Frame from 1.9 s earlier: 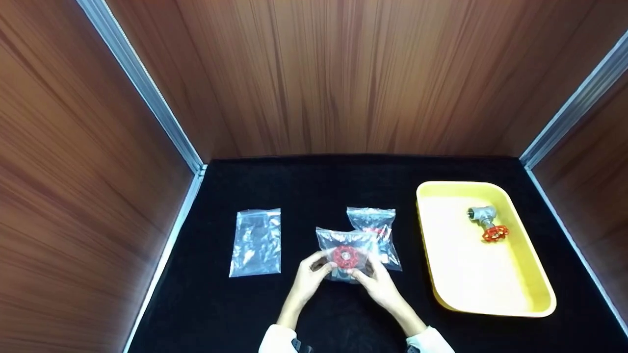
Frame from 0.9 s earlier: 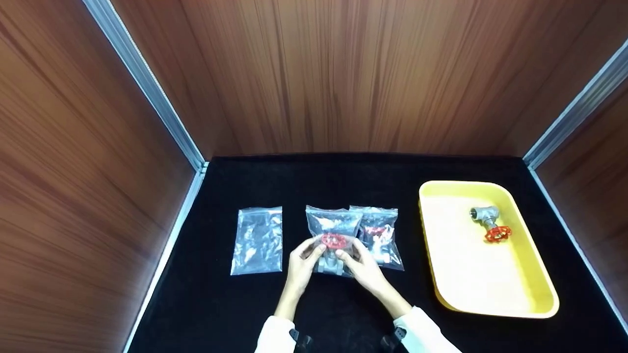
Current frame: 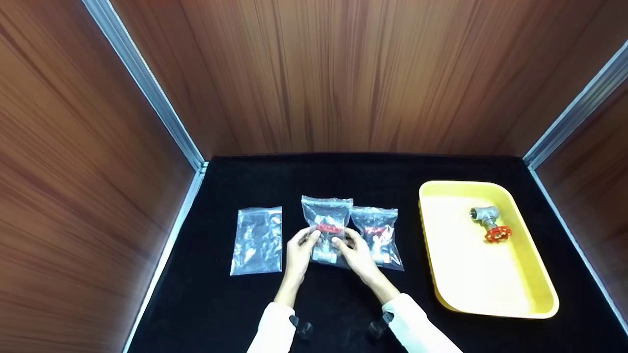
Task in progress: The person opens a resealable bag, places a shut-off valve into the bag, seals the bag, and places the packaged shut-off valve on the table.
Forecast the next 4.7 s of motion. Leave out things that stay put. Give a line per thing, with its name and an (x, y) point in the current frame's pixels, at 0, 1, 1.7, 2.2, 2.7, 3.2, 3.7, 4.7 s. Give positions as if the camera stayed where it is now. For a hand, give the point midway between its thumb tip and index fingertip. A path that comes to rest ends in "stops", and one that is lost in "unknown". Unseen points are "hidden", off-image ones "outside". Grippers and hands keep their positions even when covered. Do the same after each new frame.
left hand: (322, 227) (320, 226) (321, 227) (320, 228) (316, 231) (309, 235) (292, 235) (260, 238)
right hand: (340, 231) (338, 229) (337, 232) (339, 231) (342, 232) (345, 233) (337, 237) (311, 247)

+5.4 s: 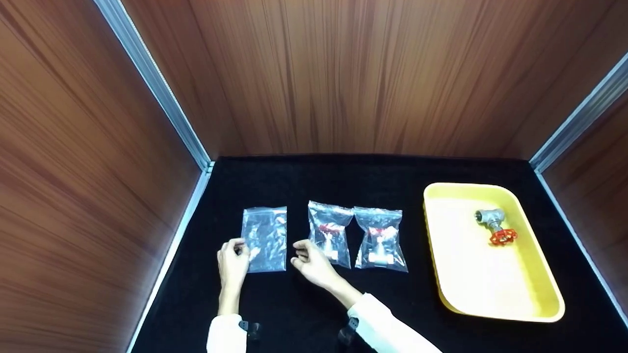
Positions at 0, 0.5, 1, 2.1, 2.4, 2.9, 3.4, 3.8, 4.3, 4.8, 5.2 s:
empty clear resealable bag: (263, 239) (264, 239) (267, 246) (273, 244) (277, 242) (288, 238) (301, 236) (313, 235) (331, 237) (348, 238) (356, 238)
left hand: (250, 241) (247, 240) (247, 242) (257, 242) (260, 239) (272, 231) (285, 230) (297, 229) (315, 231) (330, 230) (339, 231)
right hand: (298, 249) (291, 248) (295, 247) (300, 243) (306, 240) (318, 241) (331, 239) (341, 236) (359, 239) (376, 242) (385, 242)

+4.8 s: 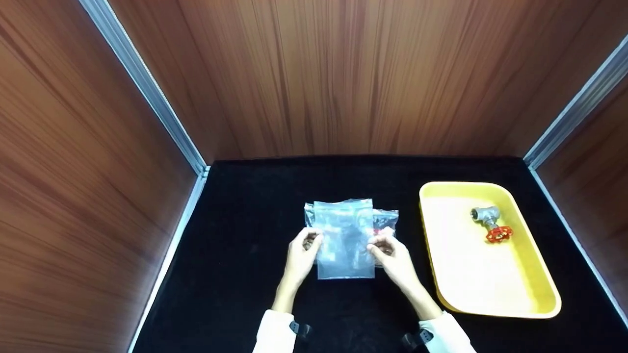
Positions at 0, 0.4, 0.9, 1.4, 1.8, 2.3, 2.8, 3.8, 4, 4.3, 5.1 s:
empty clear resealable bag: (344, 239) (353, 240) (357, 241) (361, 246) (363, 247) (370, 251) (368, 258) (360, 267) (358, 267) (359, 271) (364, 277)
left hand: (327, 233) (335, 233) (339, 235) (342, 237) (341, 234) (354, 241) (368, 240) (363, 245) (365, 246) (370, 253) (372, 260)
right hand: (373, 243) (382, 243) (385, 239) (388, 237) (391, 240) (393, 250) (385, 253) (379, 260) (379, 257) (374, 254) (378, 265)

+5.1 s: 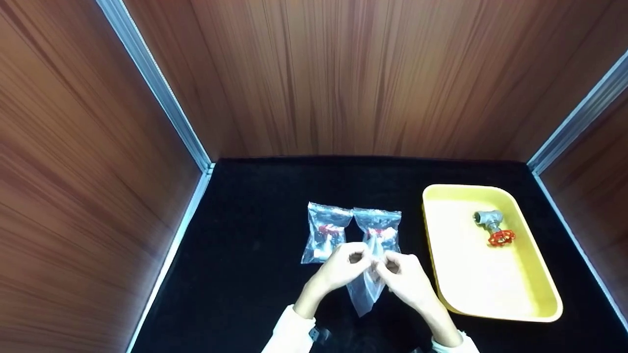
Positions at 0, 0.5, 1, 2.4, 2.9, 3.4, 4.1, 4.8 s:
left hand: (374, 259) (371, 258) (348, 253) (367, 261) (375, 269) (375, 265) (378, 271) (370, 264)
right hand: (380, 265) (377, 266) (389, 261) (379, 257) (398, 256) (406, 256) (400, 259) (435, 230)

